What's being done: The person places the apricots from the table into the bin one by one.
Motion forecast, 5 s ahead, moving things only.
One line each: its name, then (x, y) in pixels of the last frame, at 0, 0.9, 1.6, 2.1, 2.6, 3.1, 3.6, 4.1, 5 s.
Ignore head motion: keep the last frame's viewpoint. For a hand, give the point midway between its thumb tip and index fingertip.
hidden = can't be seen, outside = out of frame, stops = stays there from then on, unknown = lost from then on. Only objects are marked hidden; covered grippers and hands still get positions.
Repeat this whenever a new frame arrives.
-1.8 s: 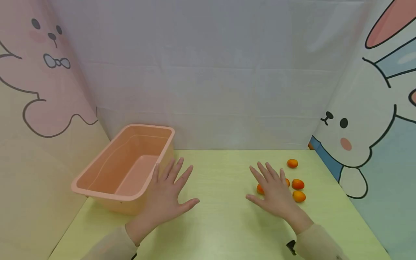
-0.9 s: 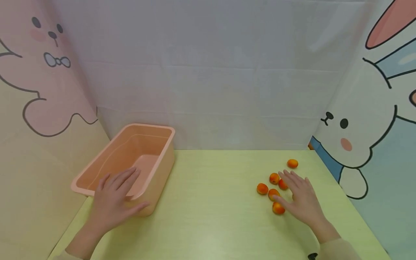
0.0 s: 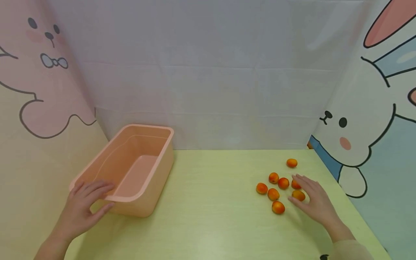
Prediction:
pink plastic bin: (127, 168) (140, 169) (169, 170) (188, 170) (206, 169) (218, 168) stops
left hand: (114, 197) (134, 200) (175, 200) (197, 199) (216, 198) (229, 197) (233, 198) (204, 170) (182, 161)
right hand: (289, 187) (295, 188) (300, 187) (301, 188) (302, 188) (302, 189) (300, 192) stops

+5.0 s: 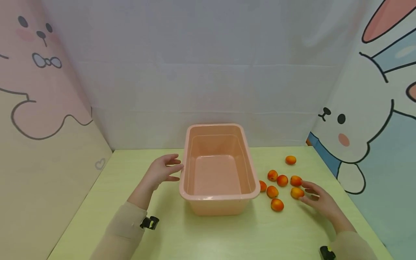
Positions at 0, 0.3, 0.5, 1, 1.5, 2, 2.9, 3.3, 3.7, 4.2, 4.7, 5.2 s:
pink plastic bin: (218, 168) (218, 168) (217, 168) (223, 174) (226, 178) stops
yellow-orange apricot: (297, 193) (297, 193) (297, 193) (297, 193) (297, 193) (298, 193) (289, 170) (281, 156) (270, 139) (243, 125) (218, 134) (212, 143)
left hand: (180, 160) (185, 161) (185, 161) (188, 168) (190, 171) stops
right hand: (298, 189) (298, 190) (298, 189) (296, 190) (296, 192) (296, 193) (290, 169) (280, 156) (269, 138) (241, 125) (217, 135) (210, 144)

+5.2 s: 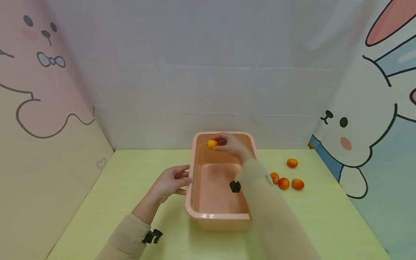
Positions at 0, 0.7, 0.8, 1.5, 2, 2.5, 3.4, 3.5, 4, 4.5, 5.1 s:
yellow-orange apricot: (213, 144) (210, 156) (211, 158) (207, 181) stops
right hand: (211, 145) (208, 158) (209, 159) (210, 163) (211, 148) (218, 130) (263, 140) (268, 144) (287, 170) (284, 190) (280, 201)

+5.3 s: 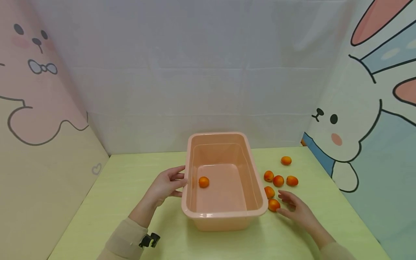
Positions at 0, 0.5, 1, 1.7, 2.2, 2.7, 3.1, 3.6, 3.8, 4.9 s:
red-orange apricot: (274, 205) (274, 205) (274, 205) (283, 192) (281, 169) (272, 145) (255, 131) (234, 124) (227, 125) (210, 140)
right hand: (275, 199) (274, 203) (273, 204) (282, 190) (282, 167) (273, 143) (257, 131) (236, 125) (228, 125) (211, 142)

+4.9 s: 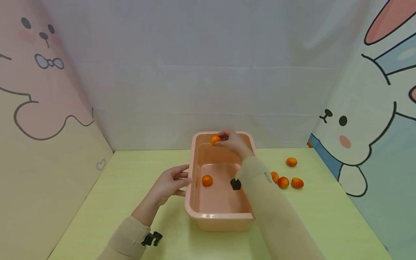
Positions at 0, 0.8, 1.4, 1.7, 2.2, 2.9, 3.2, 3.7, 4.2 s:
red-orange apricot: (216, 140) (214, 153) (213, 162) (221, 173) stops
right hand: (215, 142) (215, 154) (214, 164) (215, 163) (212, 149) (217, 127) (228, 131) (256, 146) (270, 172)

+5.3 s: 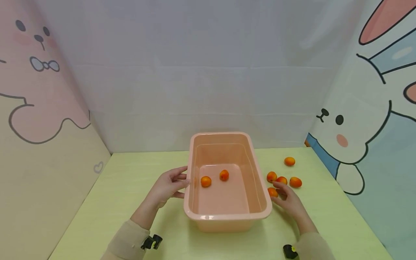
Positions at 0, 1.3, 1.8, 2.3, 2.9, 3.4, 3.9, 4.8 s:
orange apricot: (273, 193) (277, 178) (277, 155) (269, 130) (237, 122) (217, 129) (212, 138) (214, 146)
right hand: (270, 189) (276, 175) (275, 153) (267, 128) (235, 121) (215, 128) (208, 138) (212, 147)

